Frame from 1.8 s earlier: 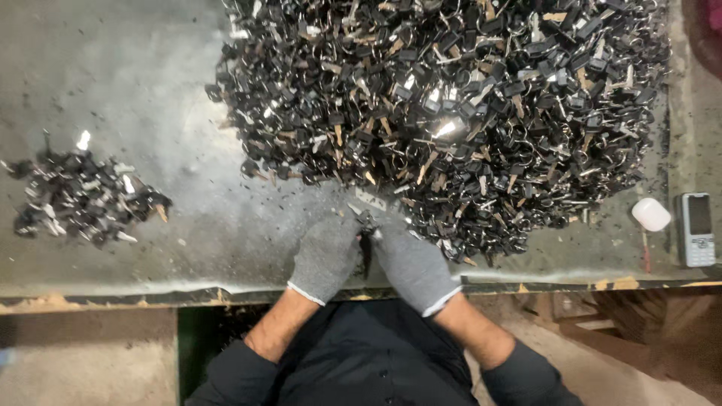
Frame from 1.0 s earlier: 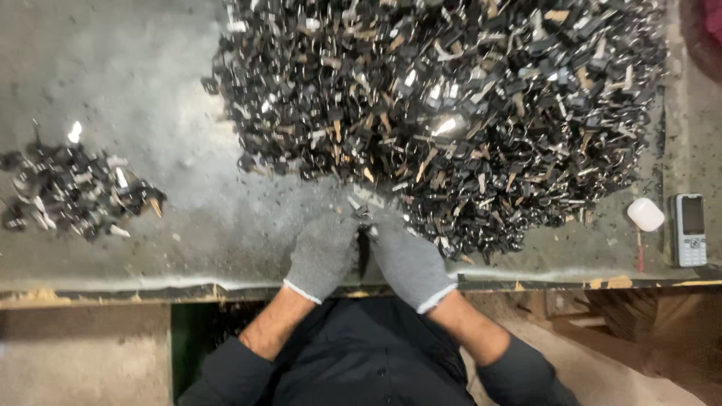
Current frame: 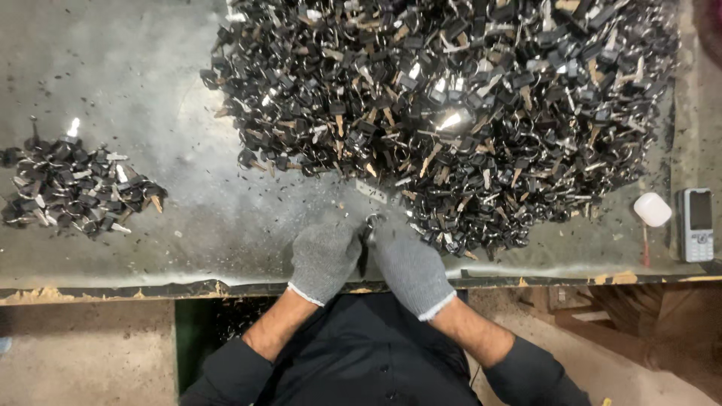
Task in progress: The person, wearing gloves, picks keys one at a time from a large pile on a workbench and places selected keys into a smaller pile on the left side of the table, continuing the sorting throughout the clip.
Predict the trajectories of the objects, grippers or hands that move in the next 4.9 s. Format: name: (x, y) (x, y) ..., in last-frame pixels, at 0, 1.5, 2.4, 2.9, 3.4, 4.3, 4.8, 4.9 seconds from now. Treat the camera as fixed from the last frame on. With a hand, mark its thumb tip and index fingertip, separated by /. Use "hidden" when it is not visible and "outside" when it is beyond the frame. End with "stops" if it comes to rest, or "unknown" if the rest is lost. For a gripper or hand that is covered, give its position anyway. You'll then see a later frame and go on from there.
left hand: (355, 237)/(352, 234) (358, 230)/(357, 218) (357, 230)/(353, 223) (359, 232)/(356, 221) (354, 234)/(354, 227) (351, 233)/(354, 210) (351, 237)/(352, 220) (355, 236)/(348, 228)
right hand: (388, 240)/(392, 233) (374, 248)/(385, 224) (387, 241)/(381, 216) (380, 250)/(378, 239) (379, 238)/(379, 211) (379, 240)/(389, 234) (374, 240)/(382, 219) (382, 248)/(387, 224)

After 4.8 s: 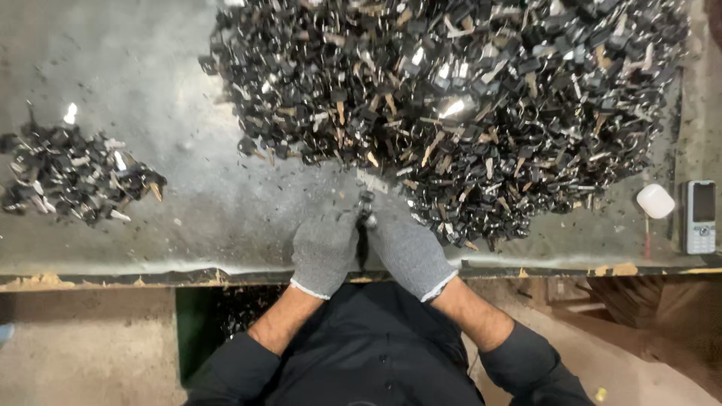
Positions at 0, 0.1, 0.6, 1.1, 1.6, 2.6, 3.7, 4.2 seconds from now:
black-headed keys on a ring: (365, 205) (370, 212) (366, 204) (371, 209) (162, 190) stops
black-headed keys on a ring: hidden hidden hidden hidden (256, 146) (360, 208) (360, 200) (367, 210)
left hand: (352, 227)/(352, 210) (356, 226)/(348, 218) (353, 227)/(352, 222) (358, 226)/(360, 211) (248, 141)/(228, 139) (356, 220)/(344, 186) (352, 222)/(354, 214) (357, 222)/(358, 204)
right hand: (375, 230)/(383, 210) (383, 238)/(388, 215) (375, 221)/(379, 204) (380, 233)/(392, 213) (377, 232)/(388, 224) (374, 261)/(373, 231) (380, 233)/(385, 212) (384, 238)/(387, 214)

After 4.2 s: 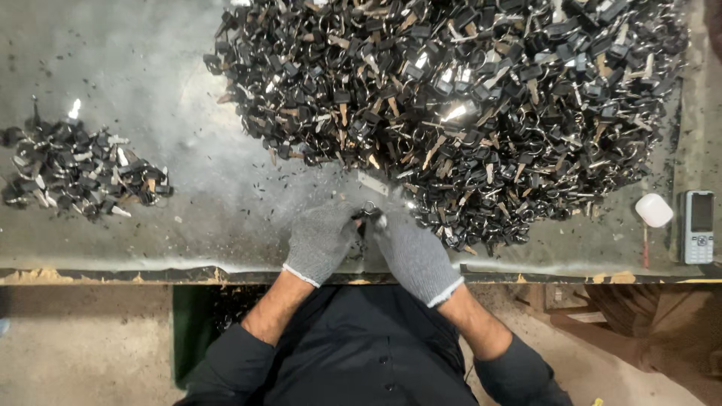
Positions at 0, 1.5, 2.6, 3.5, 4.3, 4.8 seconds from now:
left hand: (357, 223)/(359, 206) (352, 227)/(355, 212) (349, 228)/(364, 214) (366, 217)/(366, 182) (351, 222)/(359, 203) (357, 221)/(361, 203)
right hand: (384, 240)/(387, 216) (381, 229)/(389, 210) (377, 242)/(382, 229) (378, 251)/(387, 238) (381, 228)/(391, 207) (383, 232)/(388, 220)

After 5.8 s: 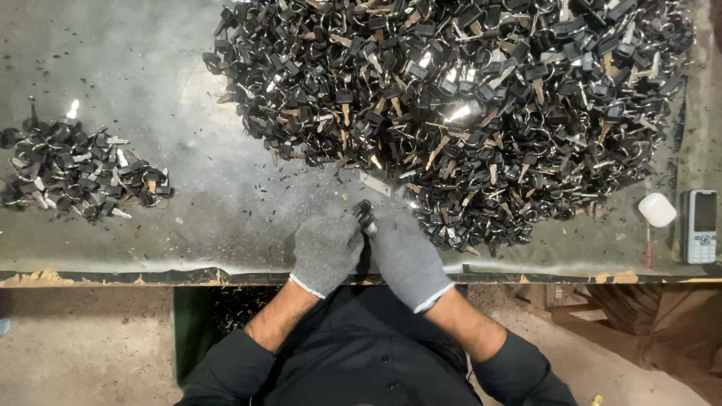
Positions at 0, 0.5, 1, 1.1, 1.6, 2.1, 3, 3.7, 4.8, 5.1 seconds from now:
black-headed keys on a ring: (363, 212) (273, 191) (138, 132) stops
black-headed keys on a ring: hidden hidden (327, 185) (327, 186) (372, 202) (371, 199) (372, 203) (368, 201) (371, 206) (374, 199)
left hand: (357, 231)/(354, 227) (302, 203)/(288, 201) (301, 186)/(294, 169) (311, 193)/(322, 174) (368, 213)/(369, 192) (354, 219)/(356, 207) (360, 220)/(363, 199) (351, 224)/(351, 215) (373, 214)/(372, 197) (358, 220)/(359, 205)
right hand: (380, 238)/(387, 223) (382, 236)/(391, 211) (377, 240)/(393, 228) (374, 238)/(390, 223) (386, 239)/(395, 223) (377, 230)/(386, 214) (387, 225)/(388, 191) (377, 228)/(390, 202) (372, 241)/(377, 224) (379, 232)/(384, 216)

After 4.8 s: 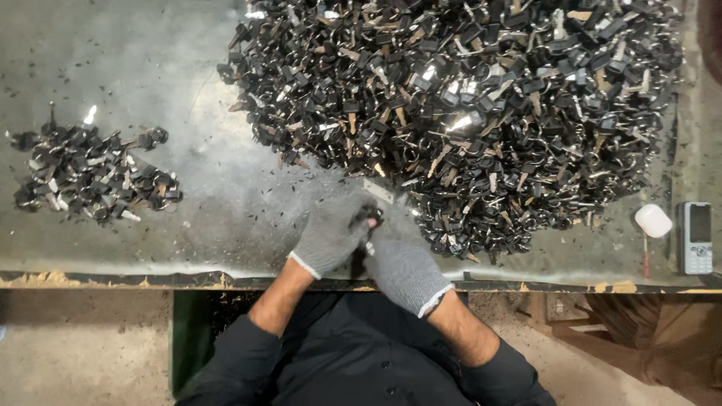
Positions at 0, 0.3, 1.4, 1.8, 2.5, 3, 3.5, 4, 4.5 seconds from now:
black-headed keys on a ring: (373, 214) (377, 208) (372, 213) (375, 218) (368, 212) (365, 202) (373, 224) (371, 216) (362, 214)
left hand: (376, 221)/(375, 206) (360, 228)/(362, 214) (362, 229)/(360, 198) (360, 234)/(367, 217) (362, 232)/(363, 219) (355, 229)/(370, 211) (360, 235)/(357, 232) (362, 235)/(360, 230) (350, 233)/(350, 227)
right hand: (374, 249)/(379, 232) (381, 240)/(386, 224) (388, 239)/(396, 215) (389, 231)/(399, 215) (378, 235)/(386, 220) (380, 239)/(383, 219) (392, 245)/(394, 221) (378, 237)/(387, 222) (381, 237)/(388, 213)

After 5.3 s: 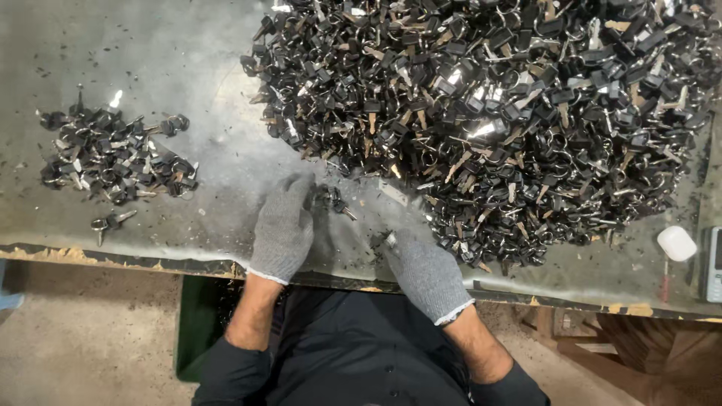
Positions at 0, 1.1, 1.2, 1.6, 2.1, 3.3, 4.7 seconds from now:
black-headed keys on a ring: (331, 200) (379, 219) (381, 222) (385, 217) (384, 209) (379, 221) (389, 211)
left hand: (309, 206)/(314, 171) (369, 226)/(367, 216) (369, 227)/(366, 215) (368, 231)/(378, 216) (366, 225)/(378, 198) (367, 226)/(354, 224) (367, 222)/(376, 199)
right hand: (387, 254)/(401, 239) (389, 236)/(401, 205) (395, 238)/(407, 218) (397, 236)/(402, 220) (395, 235)/(404, 229) (384, 257)/(390, 229) (398, 232)/(405, 225)

